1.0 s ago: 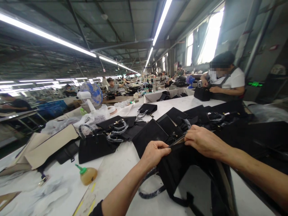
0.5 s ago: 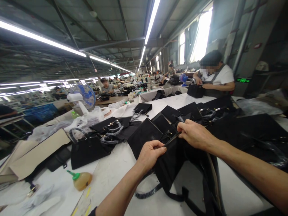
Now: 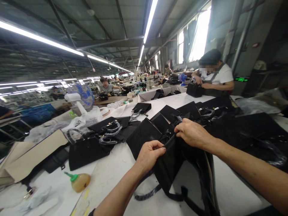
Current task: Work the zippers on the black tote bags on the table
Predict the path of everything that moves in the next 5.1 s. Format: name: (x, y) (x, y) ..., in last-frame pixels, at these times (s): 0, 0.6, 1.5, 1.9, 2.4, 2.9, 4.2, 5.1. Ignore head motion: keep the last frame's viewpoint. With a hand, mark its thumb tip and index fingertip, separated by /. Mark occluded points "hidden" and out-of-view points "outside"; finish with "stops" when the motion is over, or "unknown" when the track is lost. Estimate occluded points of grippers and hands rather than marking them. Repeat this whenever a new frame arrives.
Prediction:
black tote bag: (184, 163) (188, 162) (189, 162) (190, 162) (192, 160) (196, 165) (207, 167) (206, 160)
left hand: (166, 150)/(165, 152) (175, 144)/(169, 148) (177, 147)/(182, 145) (177, 147)/(181, 145) (180, 136)/(179, 140) (172, 134)/(172, 131) (203, 156)/(197, 152) (197, 131)/(195, 131)
right hand: (178, 134)/(176, 135) (187, 135)/(183, 134) (187, 133)/(186, 134) (186, 133)/(189, 137) (198, 127)/(194, 125) (222, 183)/(225, 157) (226, 161)/(227, 154) (229, 142)/(227, 144)

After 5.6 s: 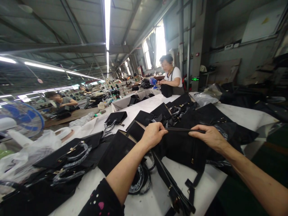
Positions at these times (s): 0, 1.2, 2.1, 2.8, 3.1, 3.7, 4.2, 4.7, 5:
left hand: (167, 131)/(164, 133) (165, 130)/(163, 133) (166, 131)/(164, 133) (166, 131)/(163, 133) (166, 134)/(163, 130) (157, 145)/(157, 140) (155, 144)/(156, 140) (157, 139)/(155, 140) (156, 145)/(156, 140)
right hand: (189, 133)/(191, 134) (176, 130)/(178, 132) (175, 124)/(175, 124) (173, 131)/(175, 133) (169, 129)/(172, 132) (170, 132)/(168, 133) (161, 135)/(160, 136) (160, 134)/(163, 137) (161, 136)/(161, 138)

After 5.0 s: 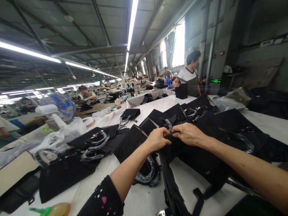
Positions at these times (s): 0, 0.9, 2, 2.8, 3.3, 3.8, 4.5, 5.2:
left hand: (170, 141)/(170, 137) (167, 137)/(167, 135) (171, 136)/(169, 134) (171, 134)/(171, 135) (167, 141)/(167, 137) (168, 137)/(166, 135) stops
right hand: (174, 133)/(174, 136) (171, 134)/(174, 137) (175, 132)/(172, 132) (173, 131)/(171, 133) (182, 136)/(179, 135) (173, 132)/(170, 134) (170, 131)/(170, 134) (173, 134)/(171, 136)

